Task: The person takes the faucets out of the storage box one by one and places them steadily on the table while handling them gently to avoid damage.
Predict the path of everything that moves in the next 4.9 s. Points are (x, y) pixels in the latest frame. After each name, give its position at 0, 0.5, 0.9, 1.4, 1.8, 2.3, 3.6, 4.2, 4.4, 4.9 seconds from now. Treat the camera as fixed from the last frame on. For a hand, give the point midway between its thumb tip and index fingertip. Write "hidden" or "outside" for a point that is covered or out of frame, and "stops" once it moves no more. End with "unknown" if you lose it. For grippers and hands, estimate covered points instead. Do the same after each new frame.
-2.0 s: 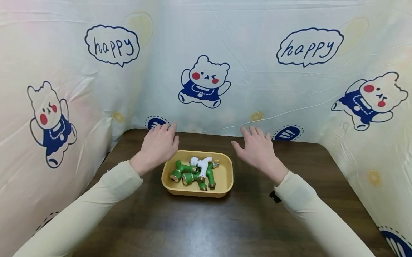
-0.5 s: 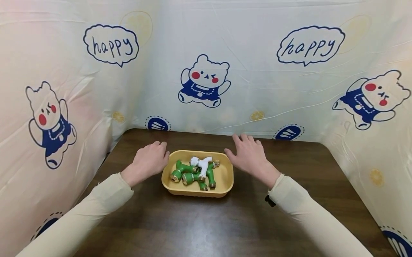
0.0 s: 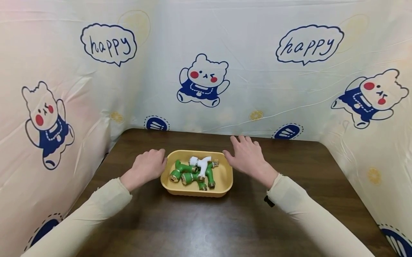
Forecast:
left hand: (158, 160) (157, 165) (157, 168) (158, 169) (158, 170) (160, 170) (164, 167) stops
right hand: (222, 145) (221, 147) (221, 148) (221, 149) (221, 149) (221, 150) (220, 156) (213, 156) (210, 157) (209, 163)

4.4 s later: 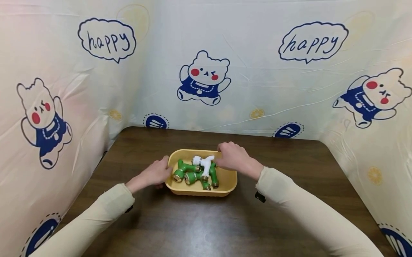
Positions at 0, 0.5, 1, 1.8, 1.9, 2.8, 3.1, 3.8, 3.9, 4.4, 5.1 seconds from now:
right hand: (211, 156) (210, 162) (206, 166) (201, 169) (201, 169) (203, 172) stops

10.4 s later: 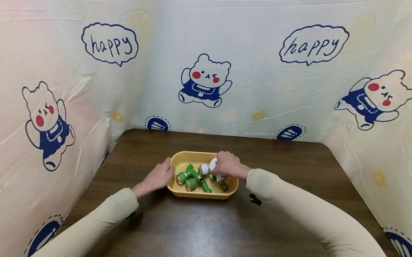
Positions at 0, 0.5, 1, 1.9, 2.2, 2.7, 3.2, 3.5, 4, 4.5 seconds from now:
white faucet: (214, 167) (214, 165) (214, 164) (216, 163) (217, 162) (218, 161) (219, 159) (219, 159) (222, 159) (224, 156)
right hand: (209, 173) (210, 172) (210, 172) (214, 168) (215, 167) (217, 166) (218, 165) (218, 165) (219, 165) (220, 163)

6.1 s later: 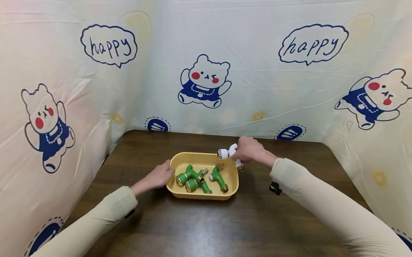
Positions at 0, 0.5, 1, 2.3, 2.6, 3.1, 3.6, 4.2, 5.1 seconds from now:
white faucet: (233, 153) (236, 152) (240, 151) (248, 151) (248, 152) (250, 154) (252, 157) (253, 159) (255, 161)
right hand: (232, 158) (235, 158) (239, 158) (247, 159) (248, 160) (249, 162) (250, 163) (250, 166) (252, 168)

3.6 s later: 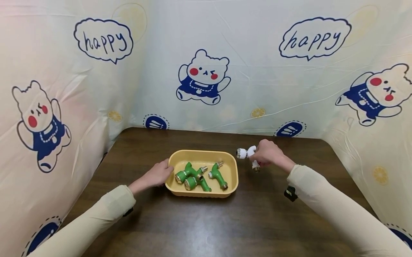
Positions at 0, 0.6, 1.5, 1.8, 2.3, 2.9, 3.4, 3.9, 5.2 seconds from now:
white faucet: (251, 154) (252, 157) (254, 159) (255, 158) (256, 158) (257, 158) stops

